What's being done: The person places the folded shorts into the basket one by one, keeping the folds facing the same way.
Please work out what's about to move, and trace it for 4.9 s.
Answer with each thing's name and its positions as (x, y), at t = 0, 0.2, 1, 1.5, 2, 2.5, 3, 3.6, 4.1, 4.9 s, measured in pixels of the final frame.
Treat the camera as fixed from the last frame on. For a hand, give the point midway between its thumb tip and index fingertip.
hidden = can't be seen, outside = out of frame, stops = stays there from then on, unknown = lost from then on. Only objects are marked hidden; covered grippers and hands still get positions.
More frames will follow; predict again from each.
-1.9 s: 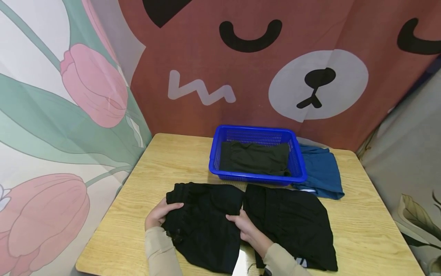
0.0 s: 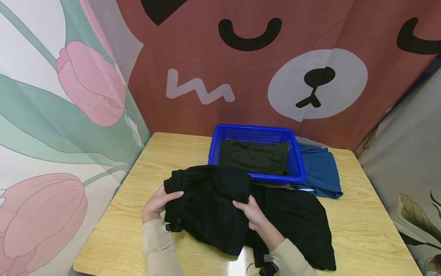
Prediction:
plain black folded shorts: (209, 206) (213, 204) (229, 194) (242, 189) (253, 184) (260, 177) (261, 170) (262, 160) (262, 152) (259, 139)
left hand: (185, 188) (188, 185) (205, 177) (218, 172) (228, 168) (233, 159) (235, 154) (236, 146) (236, 137) (236, 127)
right hand: (236, 197) (239, 194) (256, 183) (270, 179) (283, 175) (288, 167) (290, 159) (291, 150) (291, 140) (288, 125)

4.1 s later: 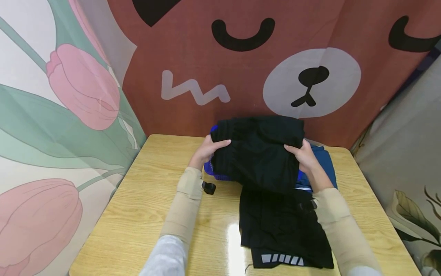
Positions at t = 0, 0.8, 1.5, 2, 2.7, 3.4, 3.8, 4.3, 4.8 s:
plain black folded shorts: (258, 152) (255, 140) (254, 143) (253, 149) (252, 153) stops
left hand: (232, 137) (231, 128) (232, 135) (230, 140) (226, 145) (222, 146) (220, 149) (239, 154) (236, 161)
right hand: (286, 139) (283, 125) (281, 132) (280, 139) (280, 145) (283, 147) (283, 149) (266, 153) unknown

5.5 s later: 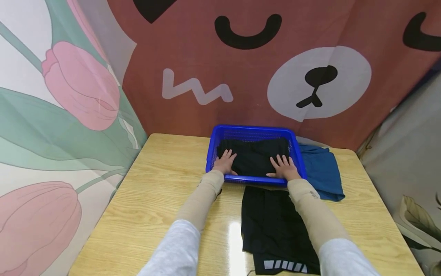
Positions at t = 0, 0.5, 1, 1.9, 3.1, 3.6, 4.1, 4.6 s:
right hand: (271, 166) (271, 166) (272, 165) (275, 161) (282, 168) (286, 173) (289, 179) (292, 184)

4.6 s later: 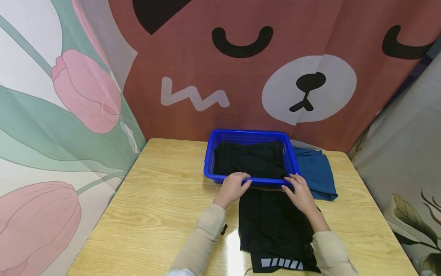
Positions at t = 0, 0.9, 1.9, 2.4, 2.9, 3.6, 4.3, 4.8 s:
left hand: (253, 180) (252, 190) (247, 200) (246, 203) (245, 203) (240, 203) (247, 201) (252, 199)
right hand: (286, 183) (291, 191) (311, 206) (315, 210) (319, 210) (323, 210) (321, 210) (319, 210)

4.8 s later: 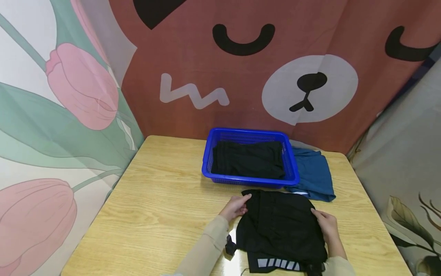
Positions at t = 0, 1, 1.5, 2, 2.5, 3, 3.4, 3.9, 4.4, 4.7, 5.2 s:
black shorts with gray stripes: (281, 230) (279, 230) (279, 230) (279, 230) (278, 229) (278, 230) (278, 229) (278, 229) (278, 229) (277, 226) (276, 220)
left hand: (250, 199) (265, 210) (267, 214) (268, 210) (265, 215) (265, 214) (264, 215) (264, 215) (264, 215) (265, 213) (262, 206)
right hand: (317, 211) (302, 212) (300, 211) (302, 204) (298, 205) (297, 210) (298, 210) (298, 211) (299, 211) (301, 208) (300, 201)

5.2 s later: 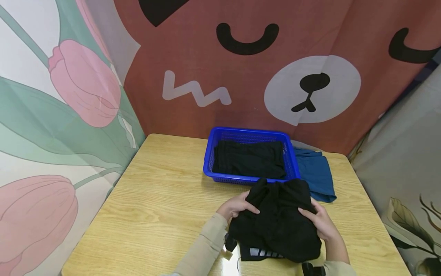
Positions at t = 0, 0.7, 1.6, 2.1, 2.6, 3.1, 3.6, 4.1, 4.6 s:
black shorts with gray stripes: (277, 219) (275, 214) (272, 206) (268, 199) (264, 192) (262, 183) (261, 175) (262, 164) (261, 153)
left hand: (263, 206) (261, 202) (257, 196) (253, 189) (250, 180) (247, 171) (247, 160) (247, 151) (247, 140)
right hand: (301, 201) (299, 198) (296, 191) (292, 185) (288, 177) (287, 170) (287, 160) (286, 151) (286, 139)

